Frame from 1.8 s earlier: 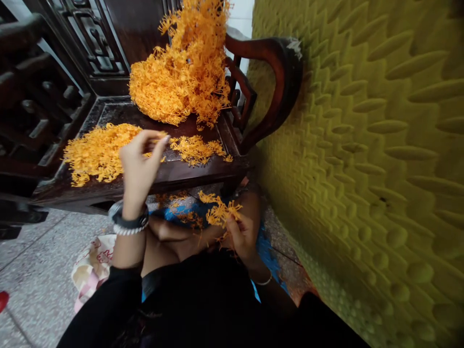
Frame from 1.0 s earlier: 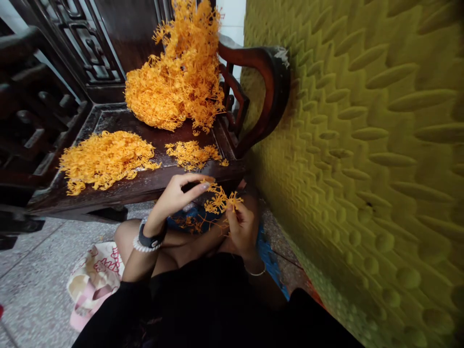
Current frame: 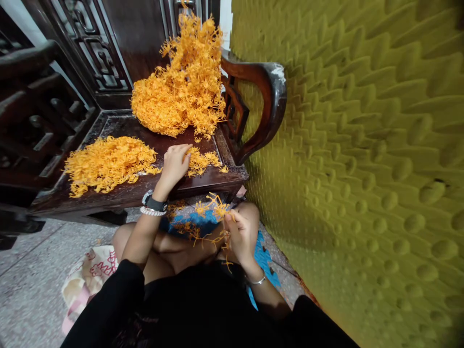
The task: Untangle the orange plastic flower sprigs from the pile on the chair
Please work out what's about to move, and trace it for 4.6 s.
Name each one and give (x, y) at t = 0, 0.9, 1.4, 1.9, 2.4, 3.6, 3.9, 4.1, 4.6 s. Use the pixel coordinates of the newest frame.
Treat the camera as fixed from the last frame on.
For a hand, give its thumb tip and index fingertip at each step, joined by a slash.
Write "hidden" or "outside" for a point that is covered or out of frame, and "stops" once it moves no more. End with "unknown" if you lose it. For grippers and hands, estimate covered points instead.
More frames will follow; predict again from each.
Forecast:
orange plastic flower sprig: (216, 213) (200, 210) (209, 226) (212, 210) (206, 204) (208, 228) (208, 240) (212, 247) (213, 236)
left hand: (189, 153)/(193, 147) (185, 183)/(188, 196) (159, 145)/(168, 151) (189, 152)/(194, 149) (204, 198)/(203, 187) (198, 221)/(205, 229) (205, 235)/(207, 244) (206, 240)/(200, 253) (198, 239)/(192, 260)
right hand: (227, 212)/(232, 229) (214, 215)/(223, 231) (219, 221)/(225, 238) (219, 207)/(224, 223) (215, 204)/(216, 216) (205, 214)/(223, 222) (214, 205)/(227, 213) (211, 201)/(226, 213) (216, 188)/(230, 203)

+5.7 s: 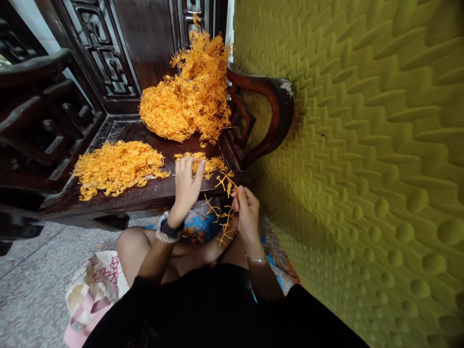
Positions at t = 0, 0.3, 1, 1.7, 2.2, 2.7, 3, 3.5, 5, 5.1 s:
orange plastic flower sprig: (225, 201) (222, 203) (247, 227) (233, 211) (249, 217) (250, 219) hidden hidden hidden hidden
orange plastic flower sprig: (179, 223) (179, 223) (179, 223) (179, 223) (179, 223) (179, 223) (179, 223) hidden (228, 256) (225, 249)
left hand: (205, 168)/(205, 164) (224, 196)/(222, 206) (187, 192)/(196, 188) (208, 159)/(212, 152) (203, 230)/(210, 220) unknown
right hand: (240, 187)/(233, 197) (234, 190)/(236, 205) (269, 183)/(272, 207) (249, 193)/(247, 189) (266, 198)/(263, 195) (272, 218)/(269, 214) (295, 257)/(292, 262) (268, 262)/(270, 270) (215, 239)/(218, 250) (214, 238)/(218, 248)

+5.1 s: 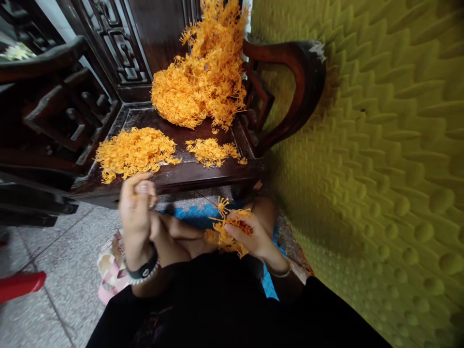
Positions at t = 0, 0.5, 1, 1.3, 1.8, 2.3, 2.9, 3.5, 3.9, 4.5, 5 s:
orange plastic flower sprig: (231, 230) (213, 257) hidden hidden (241, 247) (263, 214) (278, 204) (256, 226) (253, 211) (261, 210) (271, 180)
small orange plastic floret: hidden hidden hidden hidden (121, 189) (214, 134) (190, 134) (190, 134) (190, 134) hidden hidden
left hand: (142, 183)/(152, 182) (147, 174)/(163, 184) (211, 205)/(216, 206) (204, 205)/(197, 226) (128, 188)/(146, 204) (214, 139)/(216, 133) (232, 172)/(234, 173) (187, 232)/(195, 249) (195, 176)/(193, 178) (194, 142)/(192, 140) (192, 142)/(194, 143)
right hand: (225, 225)/(229, 235) (211, 243)/(220, 255) (221, 204)/(221, 216) (221, 210)/(226, 227) (238, 222)/(238, 238) (256, 188)/(255, 201) (257, 181)/(256, 194) (311, 184)/(297, 203) (252, 187)/(248, 184) (258, 188)/(254, 192) (265, 183)/(261, 188)

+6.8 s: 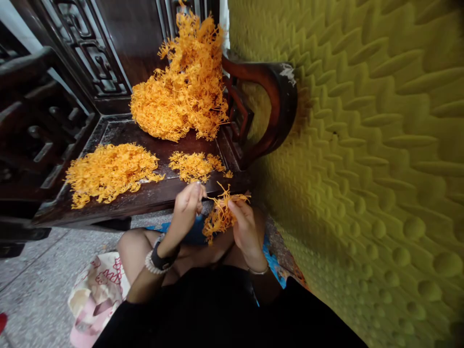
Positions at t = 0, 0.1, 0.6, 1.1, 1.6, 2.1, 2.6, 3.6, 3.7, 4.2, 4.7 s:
orange plastic flower sprig: (221, 213) (219, 219) (210, 232) (201, 238) (219, 274) (219, 258) (225, 268) (241, 220) (237, 224) (217, 229) (212, 240)
left hand: (200, 183)/(201, 196) (205, 191)/(204, 199) (201, 220)/(193, 233) (201, 233)/(194, 233) (188, 280)/(188, 274) (162, 230)/(159, 222) (153, 245)/(151, 258) (200, 149)/(196, 134) (198, 146)/(197, 137) (227, 239)/(217, 235) (206, 255)/(203, 275)
right hand: (228, 200)/(223, 204) (220, 204)/(216, 211) (196, 231)/(198, 236) (193, 231)/(192, 241) (212, 283)/(223, 286) (204, 263)/(210, 269) (210, 271)/(219, 280) (239, 202)/(230, 209) (242, 198)/(230, 204) (231, 207)/(227, 216) (225, 205)/(225, 224)

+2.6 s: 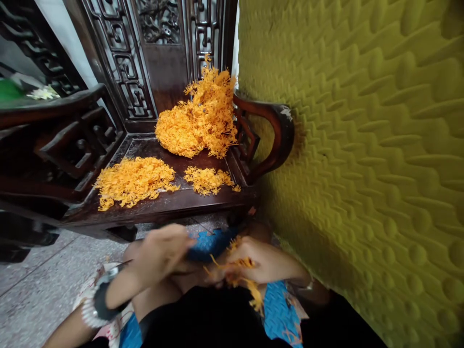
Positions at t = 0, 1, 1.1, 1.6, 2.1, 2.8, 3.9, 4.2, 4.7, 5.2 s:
orange plastic flower sprig: (239, 269) (252, 226) (248, 229) (231, 233) (226, 243) (235, 243) (246, 239) (240, 245) (242, 223) (250, 222)
left hand: (181, 239)/(176, 253) (212, 166)/(209, 153) (212, 163)/(211, 155) (240, 242)/(230, 240) (222, 256)/(216, 278) (226, 243)/(221, 248) (246, 249)/(238, 259) (224, 271)/(215, 294) (201, 172)/(205, 170) (213, 169)/(212, 165)
right hand: (226, 268)/(232, 282) (250, 209)/(241, 217) (253, 206)/(241, 213) (243, 213)/(239, 222) (239, 211)/(238, 230) (242, 205)/(242, 221) (256, 196)/(257, 217) (302, 198)/(294, 213) (262, 197)/(258, 204) (264, 202)/(262, 202)

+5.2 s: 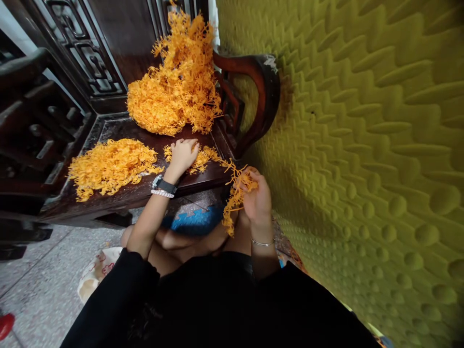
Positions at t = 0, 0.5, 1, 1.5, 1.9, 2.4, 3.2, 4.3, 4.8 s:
orange plastic flower sprig: (237, 193) (235, 197) (216, 208) (223, 232) (195, 238) (189, 234) (178, 213) (163, 223) (170, 220)
left hand: (198, 145)/(197, 141) (199, 142)/(195, 127) (221, 194)/(220, 203) (208, 230)/(204, 249) (179, 222)/(182, 243) (176, 221)/(180, 241) (159, 209)/(174, 209) (140, 225)/(151, 226) (171, 218)/(182, 221)
right hand: (250, 172)/(248, 173) (250, 175)/(248, 175) (221, 181)/(220, 183) (234, 179)/(237, 181) (216, 186)/(215, 202) (199, 198)/(209, 216) (197, 164)/(195, 174) (219, 197)/(204, 185) (180, 215)/(178, 218)

